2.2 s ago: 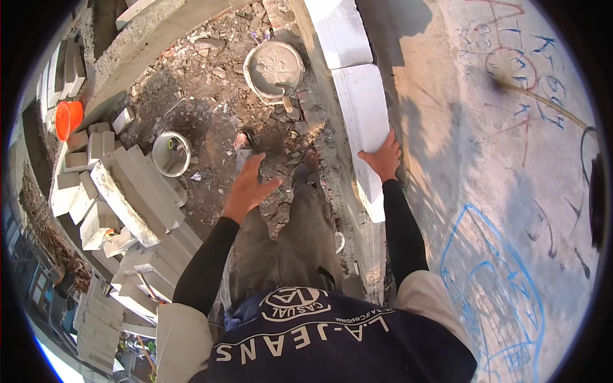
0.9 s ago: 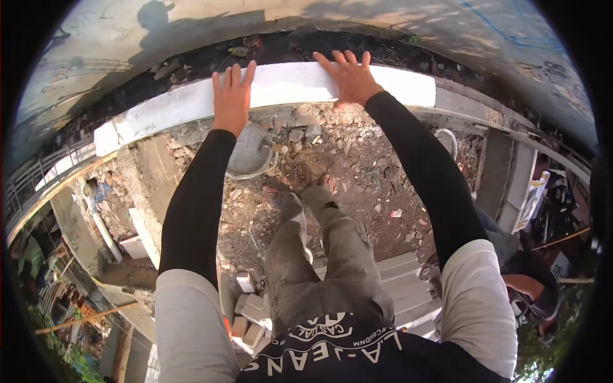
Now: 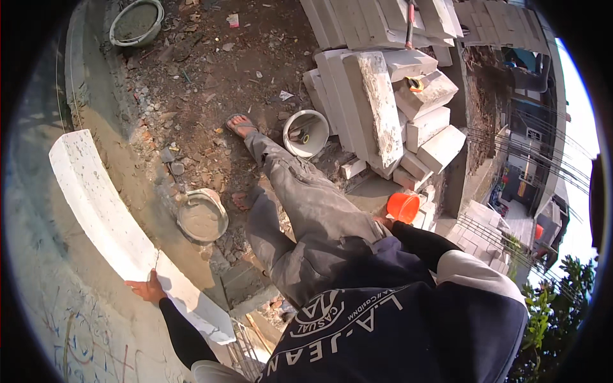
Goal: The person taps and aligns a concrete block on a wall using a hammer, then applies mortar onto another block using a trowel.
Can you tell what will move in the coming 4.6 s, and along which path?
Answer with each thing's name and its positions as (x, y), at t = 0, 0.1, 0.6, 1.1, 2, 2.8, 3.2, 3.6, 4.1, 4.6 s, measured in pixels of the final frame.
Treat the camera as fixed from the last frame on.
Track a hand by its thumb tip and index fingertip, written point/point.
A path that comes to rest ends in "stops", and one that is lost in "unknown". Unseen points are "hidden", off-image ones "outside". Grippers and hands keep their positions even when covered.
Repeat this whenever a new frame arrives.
red-handled hammer: (410, 24) (410, 24) (410, 25) (359, 62) (183, 259) (120, 278) (126, 272) (85, 263) (68, 203) (69, 196)
long white concrete block: (101, 211) (100, 209) (100, 210) (99, 209) (113, 231) (112, 224) (103, 214) (92, 198) stops
left hand: (153, 269)/(124, 282) (152, 273)/(122, 282) (152, 276)/(126, 279) (152, 278)/(124, 281) (141, 265)/(131, 262) (140, 263)/(133, 260) (143, 265)/(134, 258) (137, 236)/(109, 250) (133, 237)/(110, 247) (132, 234)/(109, 246)
right hand: (364, 222)/(359, 215) (367, 232)/(358, 222) (416, 64)/(413, 48) (416, 40)/(419, 43) (222, 244)/(226, 245) (155, 252)/(150, 241) (160, 244)/(157, 232) (123, 246)/(121, 232) (105, 195)/(109, 184) (100, 182)/(105, 171)

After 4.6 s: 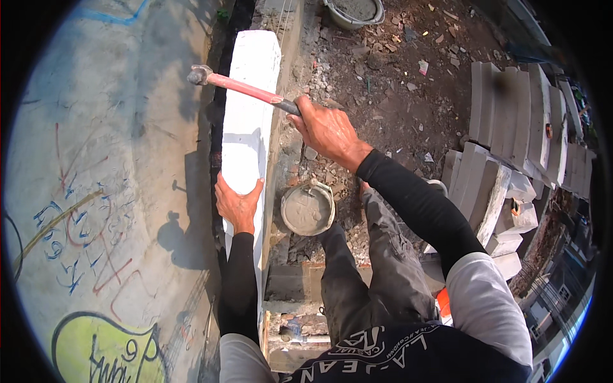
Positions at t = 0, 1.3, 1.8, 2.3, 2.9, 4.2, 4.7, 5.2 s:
red-handled hammer: (249, 91) (271, 162) (270, 169) (259, 206) (258, 170) (262, 101) (268, 151) (264, 208)
long white concrete block: (248, 110) (247, 137) (245, 160) (246, 161) (250, 124) (248, 118) (243, 153) (249, 161)
left hand: (259, 180)/(221, 172) (261, 176)/(222, 168) (247, 206)/(205, 195) (237, 221)/(231, 214) (238, 216)/(215, 207) (259, 167)/(216, 156) (239, 214)/(210, 203) (240, 223)/(230, 214)
right hand: (294, 113)/(307, 109) (310, 182)/(318, 172) (310, 190)/(318, 181) (305, 223)/(308, 209) (301, 191)/(311, 182) (311, 130)/(321, 123) (312, 177)/(321, 171) (309, 226)/(315, 215)

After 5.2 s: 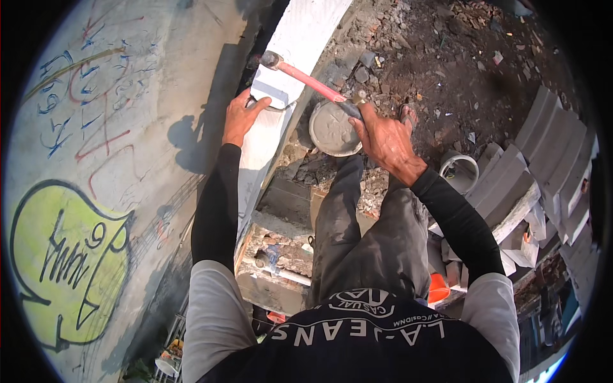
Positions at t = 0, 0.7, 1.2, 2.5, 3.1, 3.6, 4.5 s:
red-handled hammer: (310, 82) (448, 45) outside (342, 100) (308, 97) (307, 96) outside
long white concrete block: (306, 40) (316, 11) (314, 15) (302, 41) (302, 42) (317, 16) outside
left hand: (270, 99)/(261, 90) (293, 95)/(254, 67) (288, 106)/(256, 79) (276, 99)/(265, 90) (277, 97)/(265, 84) (272, 105)/(264, 90) (317, 45)/(298, 10)
right hand: (354, 120)/(364, 112) (457, 73)/(458, 85) outside (373, 141)/(377, 131) (344, 129)/(356, 123) (342, 127)/(354, 122) (394, 27)/(405, 30)

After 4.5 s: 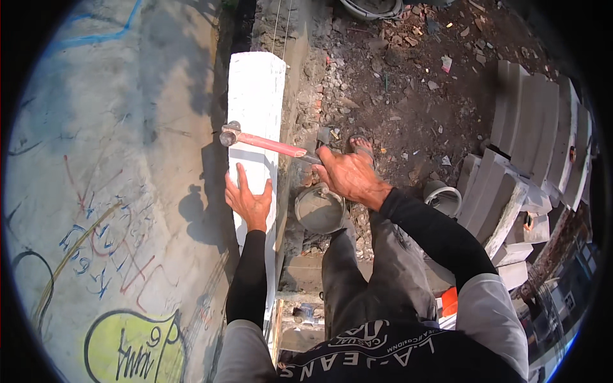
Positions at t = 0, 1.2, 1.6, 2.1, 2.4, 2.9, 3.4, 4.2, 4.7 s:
red-handled hammer: (271, 146) (299, 146) (311, 139) (308, 143) (307, 171) (351, 197) (310, 233) (278, 237) (274, 224)
long white concrete block: (256, 124) (251, 130) (252, 131) (253, 131) (253, 132) (253, 161) (254, 180) (257, 178) (261, 139)
left hand: (269, 181)/(239, 162) (266, 181)/(235, 165) (267, 182)/(236, 165) (268, 180)/(237, 163) (268, 181)/(237, 163) (262, 187)/(222, 169) (252, 236)/(241, 225) (254, 230)/(247, 220) (253, 236)/(245, 224)
right hand: (315, 167)/(327, 158) (295, 167)/(290, 179) (308, 168)/(302, 178) (308, 178)/(312, 184) (314, 202)/(319, 205) (354, 224)/(353, 231) (314, 252)/(314, 258) (309, 258)/(313, 248) (308, 240)/(314, 230)

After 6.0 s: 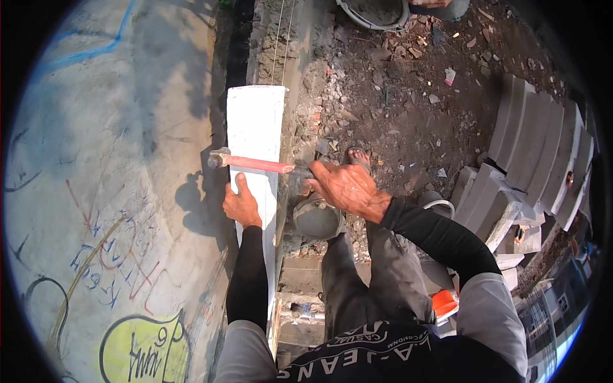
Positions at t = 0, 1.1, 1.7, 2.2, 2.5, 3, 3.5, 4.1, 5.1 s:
red-handled hammer: (261, 165) (293, 73) (310, 76) (365, 176) (312, 242) (282, 249) (335, 234) (289, 39) (289, 63)
long white concrete block: (255, 148) (256, 145) (257, 151) (254, 176) (249, 228) (249, 217) (244, 216) (259, 161) (271, 153)
left hand: (241, 173)/(231, 184) (241, 176)/(238, 186) (242, 174)/(237, 184) (248, 164)/(229, 170) (253, 235)/(231, 220) (261, 243)/(251, 230) (268, 259)/(239, 260) (287, 213)/(251, 192) (283, 223)/(255, 200)
right hand: (313, 179)/(326, 169) (325, 76)/(336, 93) (327, 92)/(336, 102) (368, 209)/(368, 207) (328, 262)/(332, 253) (303, 262)/(310, 257) (349, 259)/(355, 253) (312, 50)/(314, 34) (310, 64)/(306, 54)

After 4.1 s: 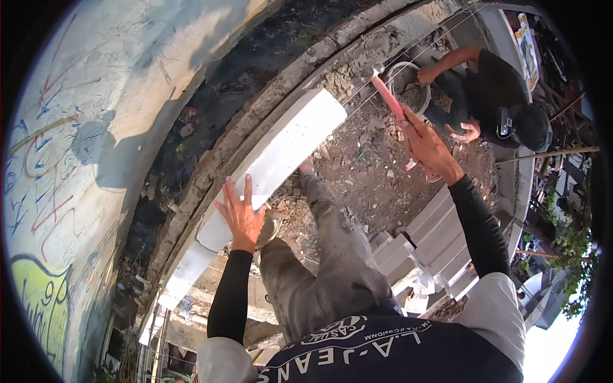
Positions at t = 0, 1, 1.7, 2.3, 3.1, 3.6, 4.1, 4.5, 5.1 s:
red-handled hammer: (391, 101) (359, 103) (381, 91) (255, 215) (279, 183) (395, 95) (383, 101) (376, 94) (252, 225)
long white concrete block: (278, 153) (282, 152) (264, 170) stops
left hand: (263, 210)/(247, 175) (252, 217)/(244, 185) (238, 225)/(188, 229) (219, 224)/(185, 241) (221, 232)/(190, 247) (215, 244)/(186, 254) (216, 243)/(187, 254) (220, 237)/(190, 251) (218, 230)/(188, 245)
right hand: (405, 125)/(402, 110) (378, 119)/(371, 106) (396, 124)/(403, 116) (279, 225)/(281, 212) (310, 203)/(314, 201) (410, 109)/(407, 110) (399, 112)/(396, 112) (392, 123)/(392, 107) (275, 228)/(274, 218)

